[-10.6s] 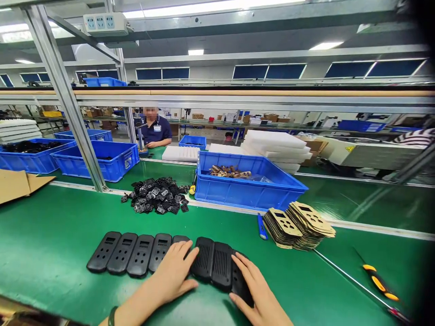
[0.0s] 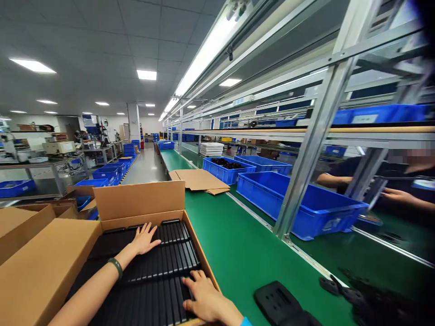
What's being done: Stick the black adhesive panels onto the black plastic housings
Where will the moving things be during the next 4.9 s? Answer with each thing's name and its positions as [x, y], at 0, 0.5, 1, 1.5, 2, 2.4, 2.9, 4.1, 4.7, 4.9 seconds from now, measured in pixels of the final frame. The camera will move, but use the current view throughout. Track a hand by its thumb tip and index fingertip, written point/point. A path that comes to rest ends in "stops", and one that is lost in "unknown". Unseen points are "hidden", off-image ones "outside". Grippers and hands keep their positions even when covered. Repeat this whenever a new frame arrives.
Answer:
right hand: [184, 308]/[182, 279] [225, 258]/[221, 251] [327, 280]/[328, 284] outside unknown

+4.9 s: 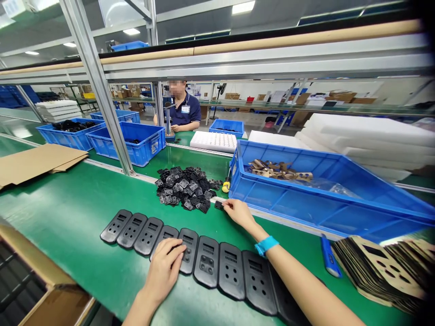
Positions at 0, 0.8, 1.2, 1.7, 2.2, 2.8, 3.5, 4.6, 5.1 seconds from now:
small black button panel: [220, 206] [219, 256] [228, 266] [229, 269] stops
small black button panel: hidden hidden [263, 264] [253, 274] [258, 268] [264, 287] [260, 287] stops
small black button panel: hidden hidden hidden hidden [203, 211] [225, 232] [238, 255] [251, 264] [298, 297]
left hand: [179, 253]/[187, 247] [209, 250]/[210, 240] [224, 256]/[225, 258] [232, 278]/[240, 273] [204, 222]/[211, 221] [224, 226]/[224, 226] [240, 253]/[237, 246] [249, 267]/[250, 257] [192, 203]/[196, 197]
right hand: [220, 205]/[222, 207] [222, 249]/[215, 252] [261, 263]/[253, 260] [269, 272]/[259, 267] [260, 270]/[248, 263] [272, 277]/[264, 284] [271, 301]/[255, 280] [261, 283]/[253, 263] [308, 295]/[301, 294]

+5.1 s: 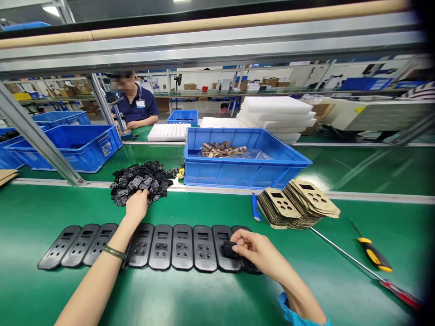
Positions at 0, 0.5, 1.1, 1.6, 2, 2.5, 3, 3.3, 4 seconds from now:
small black button panel: [143, 188] [182, 222] [252, 250] [250, 250] [249, 251] hidden hidden hidden hidden
small black button panel: hidden hidden hidden hidden hidden [147, 191] [120, 215] [98, 233] [95, 260]
small black button panel: hidden hidden hidden hidden hidden hidden [150, 200] [146, 202] [104, 256]
left hand: [147, 199]/[151, 192] [182, 217]/[180, 213] [225, 266]/[234, 250] [226, 270]/[231, 254] [228, 271]/[231, 254] [155, 198]/[155, 194] [123, 210]/[127, 207] [100, 228]/[108, 222] [98, 249]/[104, 244]
right hand: [235, 245]/[232, 246] [232, 247]/[227, 248] [258, 244]/[254, 246] [262, 246]/[258, 250] [252, 246]/[255, 247] [219, 242]/[222, 246] [157, 196]/[159, 194] [154, 205]/[153, 202] [117, 247]/[113, 250]

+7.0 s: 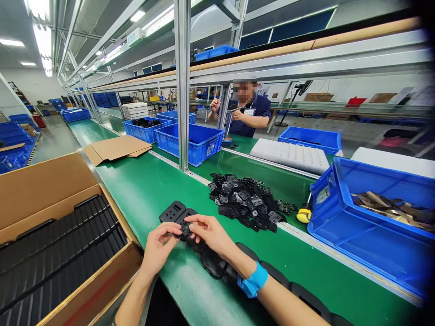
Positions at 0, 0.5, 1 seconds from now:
small black button panel: [181, 230] [172, 216] [173, 215]
small black button panel: [186, 227] [197, 223] [197, 221]
left hand: [181, 236]/[179, 234] [171, 215]/[172, 212] [173, 217]/[176, 211]
right hand: [188, 226]/[183, 222] [201, 225]/[196, 222] [202, 222]/[196, 219]

